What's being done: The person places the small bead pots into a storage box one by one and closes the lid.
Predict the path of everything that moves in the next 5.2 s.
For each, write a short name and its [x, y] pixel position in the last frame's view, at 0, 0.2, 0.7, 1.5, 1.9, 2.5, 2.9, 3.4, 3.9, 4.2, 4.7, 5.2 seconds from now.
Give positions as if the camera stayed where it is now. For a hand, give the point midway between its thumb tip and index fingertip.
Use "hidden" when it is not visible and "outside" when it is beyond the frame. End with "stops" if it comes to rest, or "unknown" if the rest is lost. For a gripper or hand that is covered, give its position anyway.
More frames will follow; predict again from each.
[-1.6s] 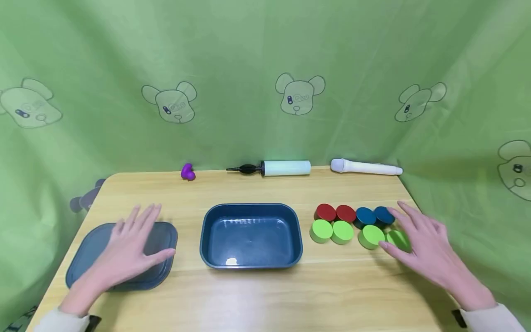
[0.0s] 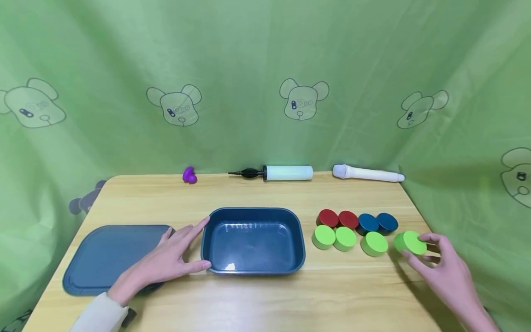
green bead pot: [411, 243] [401, 237] [353, 226] [281, 221] [259, 227] [233, 229] [225, 229] stops
right hand: [420, 244] [412, 240] [365, 227] [295, 222] [272, 228] [245, 229] [240, 230] [239, 229] [250, 228] [268, 225] [316, 212] [357, 216]

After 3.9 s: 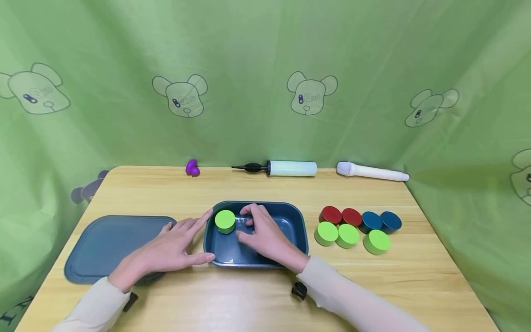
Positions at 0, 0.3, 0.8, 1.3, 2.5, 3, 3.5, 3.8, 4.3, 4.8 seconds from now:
green bead pot: [377, 242] [377, 242] [377, 242] hidden [377, 241] [377, 240] [379, 239] [375, 232] [354, 229] [312, 221]
right hand: [252, 222] [271, 219] [320, 208] [361, 214] [387, 239] [386, 239] [387, 237] [384, 231] [364, 227] [324, 223]

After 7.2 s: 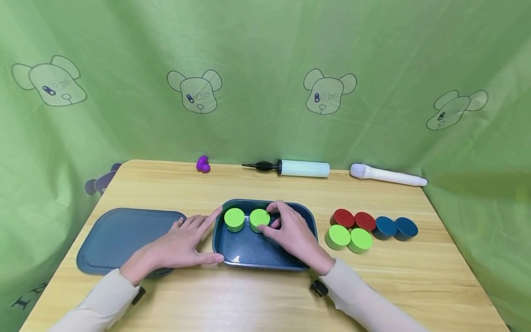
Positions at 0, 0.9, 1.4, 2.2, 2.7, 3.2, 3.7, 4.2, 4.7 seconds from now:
green bead pot: [360, 241] [360, 241] [360, 240] [361, 239] [360, 240] [361, 242] [364, 243] [354, 234] [328, 222]
right hand: [277, 218] [311, 210] [340, 212] [368, 232] [367, 236] [367, 237] [373, 239] [363, 231] [338, 220]

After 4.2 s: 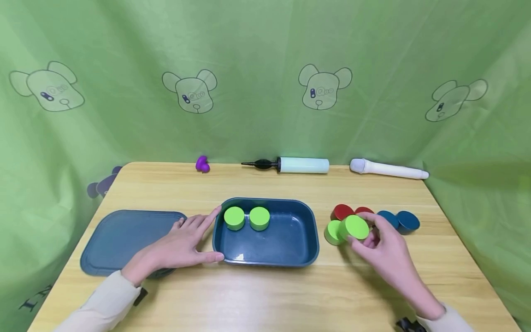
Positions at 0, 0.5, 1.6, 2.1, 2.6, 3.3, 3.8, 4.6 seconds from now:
green bead pot: [354, 229] [328, 218] [282, 220] [276, 220] stops
right hand: [363, 225] [338, 216] [294, 216] [289, 217] [290, 216] [300, 216] [323, 219] [351, 232]

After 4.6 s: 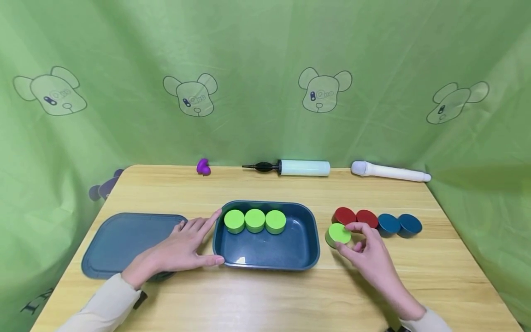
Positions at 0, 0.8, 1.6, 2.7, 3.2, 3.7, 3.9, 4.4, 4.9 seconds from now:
green bead pot: [338, 235] [335, 238] [337, 229] [301, 222] [297, 226] stops
right hand: [352, 236] [342, 241] [345, 229] [313, 224] [308, 229] [310, 230] [311, 228] [315, 223] [329, 223]

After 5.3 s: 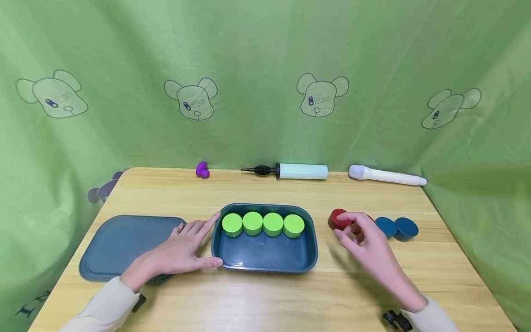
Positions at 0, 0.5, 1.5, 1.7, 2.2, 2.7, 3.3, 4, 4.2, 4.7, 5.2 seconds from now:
blue bead pot: [406, 229] [406, 229] [406, 228] [406, 228] [411, 231] [414, 221] [384, 218] [332, 219] [315, 222] [274, 232] [250, 245]
right hand: [348, 225] [377, 222] [415, 228] [414, 228] [419, 230] [421, 222] [395, 219] [344, 221] [327, 224] [287, 236] [262, 248]

